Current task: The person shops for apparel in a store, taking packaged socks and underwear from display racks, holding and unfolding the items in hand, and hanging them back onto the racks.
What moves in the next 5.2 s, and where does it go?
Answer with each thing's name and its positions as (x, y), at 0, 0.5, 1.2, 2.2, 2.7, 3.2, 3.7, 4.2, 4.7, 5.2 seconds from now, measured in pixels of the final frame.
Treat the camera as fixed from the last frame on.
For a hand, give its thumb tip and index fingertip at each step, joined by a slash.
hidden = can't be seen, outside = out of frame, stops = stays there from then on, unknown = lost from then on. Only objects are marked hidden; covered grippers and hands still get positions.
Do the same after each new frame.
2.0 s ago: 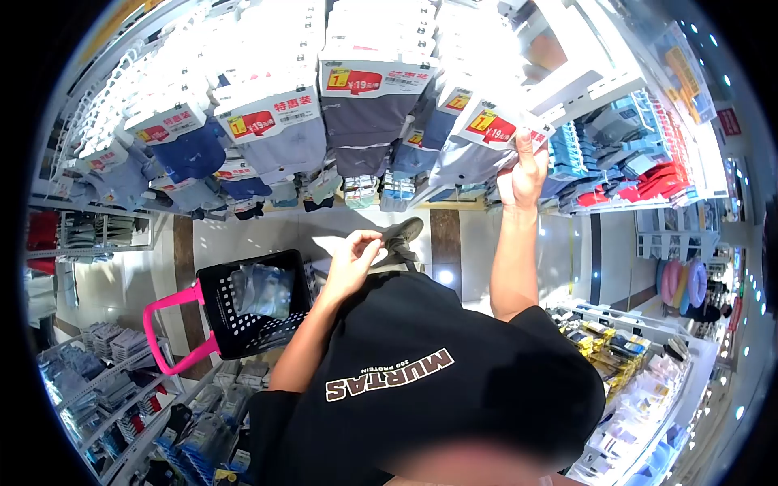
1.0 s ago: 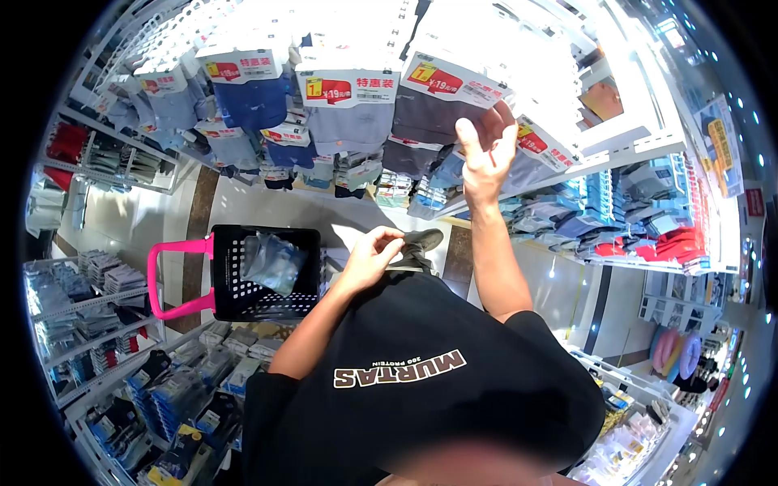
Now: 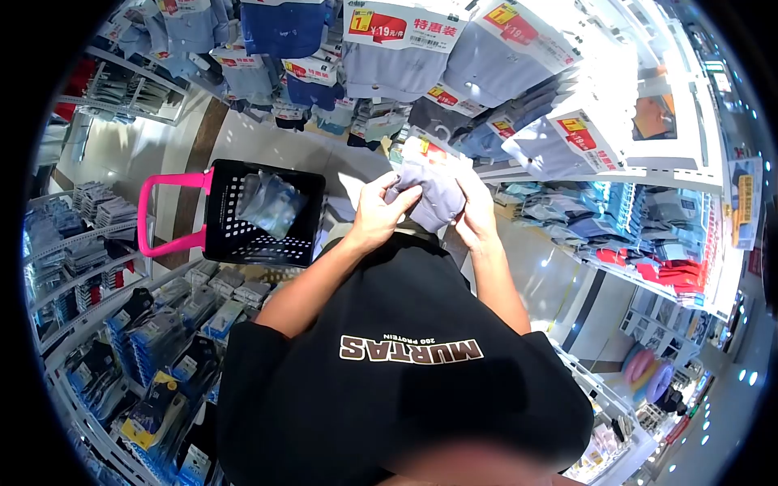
dark grey underwear pack: (430, 180) (407, 173) (412, 177) (412, 190) (393, 181) (422, 164) (515, 79) (507, 65) stops
light grey underwear pack: (399, 51) (399, 51) (399, 51) (399, 51) (399, 51) (399, 51) (399, 51) (399, 51) (407, 62) (434, 182)
left hand: (421, 190)/(423, 182) (401, 170)/(404, 162) (394, 168)/(394, 167) (388, 176)/(405, 170) (368, 163)/(392, 152) (378, 164)/(401, 153) (400, 174)/(404, 178) (363, 75)/(327, 50) (374, 54)/(373, 47) (406, 163)/(417, 161)
right hand: (460, 172)/(448, 160) (404, 185)/(414, 155) (429, 172)/(419, 163) (426, 182)/(429, 165) (448, 187)/(438, 193) (460, 168)/(459, 150) (559, 78)/(573, 74) (508, 113)/(573, 95) (465, 166)/(484, 144) (457, 167)/(480, 135)

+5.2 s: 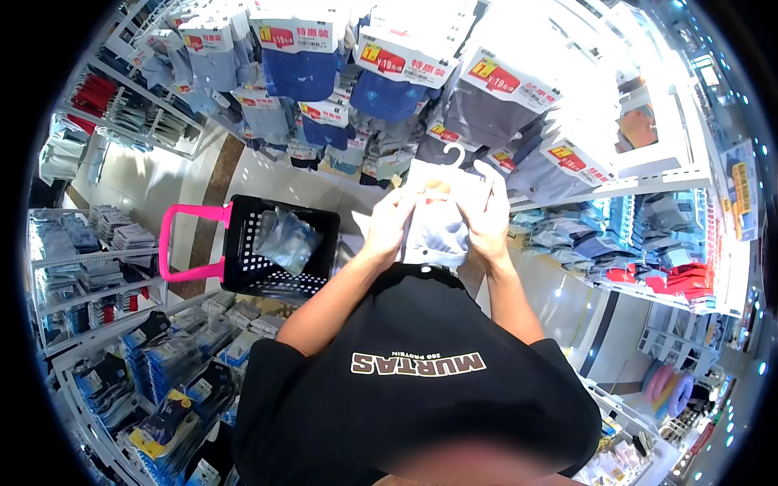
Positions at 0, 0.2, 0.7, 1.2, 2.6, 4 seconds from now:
light grey underwear pack: (440, 213) (446, 206) (414, 221) (424, 210) (417, 218) (411, 111)
left hand: (414, 195)/(424, 194) (425, 229)/(433, 222) (409, 202)/(415, 202) (409, 210)/(416, 203) (406, 208)/(410, 211) (374, 196)/(387, 199)
right hand: (459, 196)/(478, 166) (474, 189)/(490, 164) (414, 242)/(418, 205) (444, 199)/(438, 186) (419, 219)/(426, 195) (431, 104)/(436, 89)

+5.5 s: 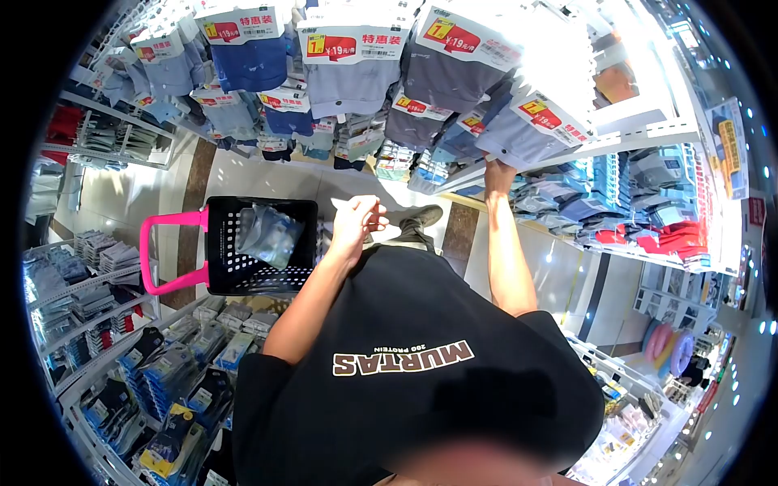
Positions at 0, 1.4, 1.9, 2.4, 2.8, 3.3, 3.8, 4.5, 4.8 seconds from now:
light blue underwear pack: (464, 134) (404, 189) (382, 205) (381, 201) (383, 201) (383, 200) (380, 209) (402, 220) (427, 227)
left hand: (372, 198)/(378, 201) (384, 202)/(387, 195) (375, 186)/(375, 188) (366, 194)/(374, 186) (371, 197)/(375, 200) (355, 194)/(371, 193) (377, 199)/(380, 196) (406, 213)/(402, 202) (422, 221)/(422, 211)
right hand: (486, 151)/(501, 142) (426, 179)/(421, 171) (378, 210)/(380, 185) (388, 193)/(384, 189) (382, 202)/(384, 184) (393, 203)/(387, 186) (383, 212)/(383, 194) (415, 220)/(411, 204) (439, 219)/(433, 205)

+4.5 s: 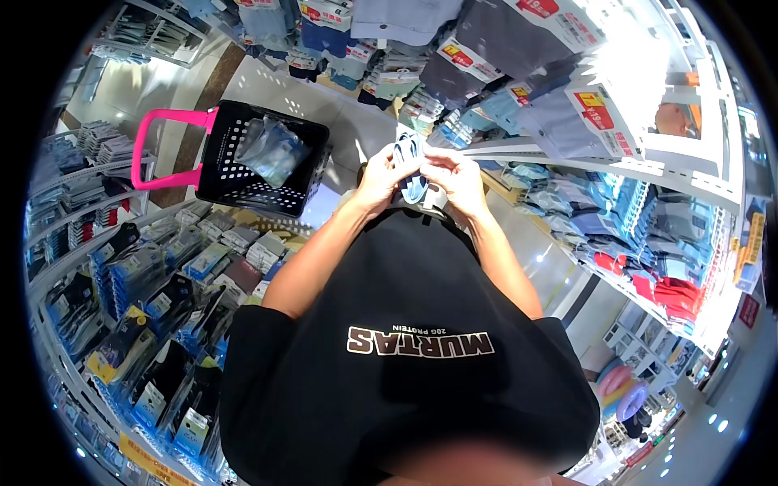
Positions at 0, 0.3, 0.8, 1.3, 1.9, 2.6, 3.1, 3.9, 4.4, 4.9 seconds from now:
light blue underwear pack: (411, 166) (434, 181) (446, 184) (480, 164) (534, 133) (512, 145) (506, 125) (522, 118) (507, 112) (508, 110)
left hand: (417, 160)/(416, 148) (431, 174)/(435, 164) (440, 169)/(456, 166) (445, 187)/(444, 181) (457, 210)/(457, 212) (443, 202)/(443, 202) (407, 169)/(412, 172) (398, 160)/(406, 162) (402, 163)/(410, 163) (394, 144)/(399, 145)
right hand: (425, 170)/(425, 153) (450, 177)/(448, 162) (484, 182)/(482, 174) (516, 168)/(517, 158) (544, 151)/(554, 144) (538, 136)/(558, 121) (538, 141)/(553, 131) (546, 139)/(557, 126) (531, 118)/(538, 110) (481, 151)/(493, 137)

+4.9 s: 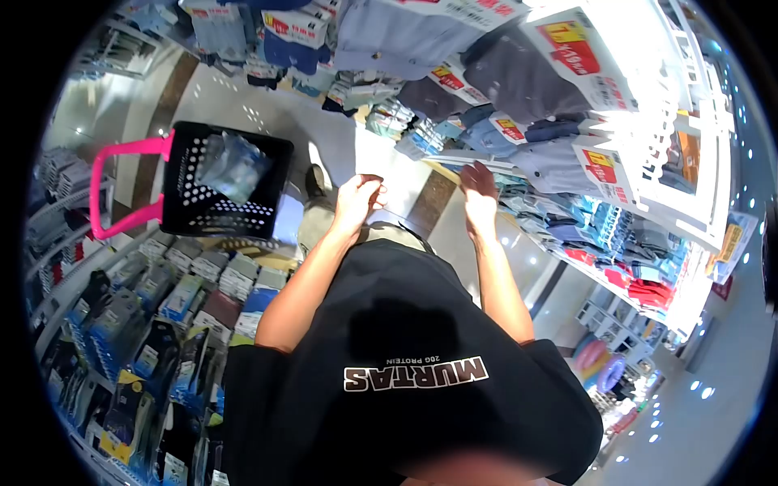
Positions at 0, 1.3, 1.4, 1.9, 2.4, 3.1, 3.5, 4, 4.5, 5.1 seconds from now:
dark grey underwear pack: (439, 92) (405, 159) (396, 167) (348, 161) (344, 165) (346, 153) (352, 161) (340, 156) (356, 177) (440, 109)
left hand: (376, 181)/(381, 180) (380, 177)/(385, 154) (379, 172)/(386, 166) (357, 161)/(358, 162) (353, 160)/(351, 150) (338, 152)/(352, 154) (322, 145)/(335, 149) (336, 152)/(341, 146) (345, 174)/(354, 160) (345, 184)/(347, 179)
right hand: (464, 178)/(477, 162) (447, 152)/(446, 137) (439, 158)/(439, 144) (357, 179)/(365, 162) (346, 173)/(353, 159) (338, 170)/(360, 151) (361, 168)/(370, 152) (335, 181)/(338, 164) (394, 163)/(388, 155) (490, 92)/(488, 91)

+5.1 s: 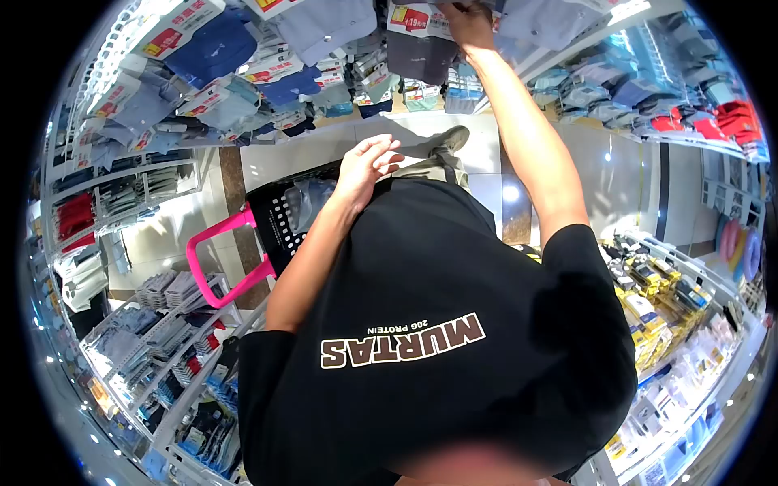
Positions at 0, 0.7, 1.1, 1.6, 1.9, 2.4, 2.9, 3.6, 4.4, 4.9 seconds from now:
navy blue underwear pack: (282, 78) (282, 78) (280, 75) (294, 104) (357, 131) (376, 133) (385, 134) (389, 126) (361, 133) (316, 113)
left hand: (386, 140)/(389, 139) (300, 111)/(295, 107) (260, 80)/(247, 80) (249, 108)/(258, 104) (304, 114)/(318, 112) (349, 131)/(362, 130) (369, 133)/(375, 132) (358, 134)/(364, 124) (332, 128)/(337, 120) (293, 155)/(297, 150)
right hand: (442, 4)/(445, 6) (420, 17)/(443, 7) (438, 66)/(462, 50) (431, 97)/(431, 93) (360, 100)/(360, 98) (386, 108)/(398, 86) (379, 119)/(384, 121) (386, 123)/(389, 109) (376, 113)/(374, 107) (310, 90)/(315, 84)

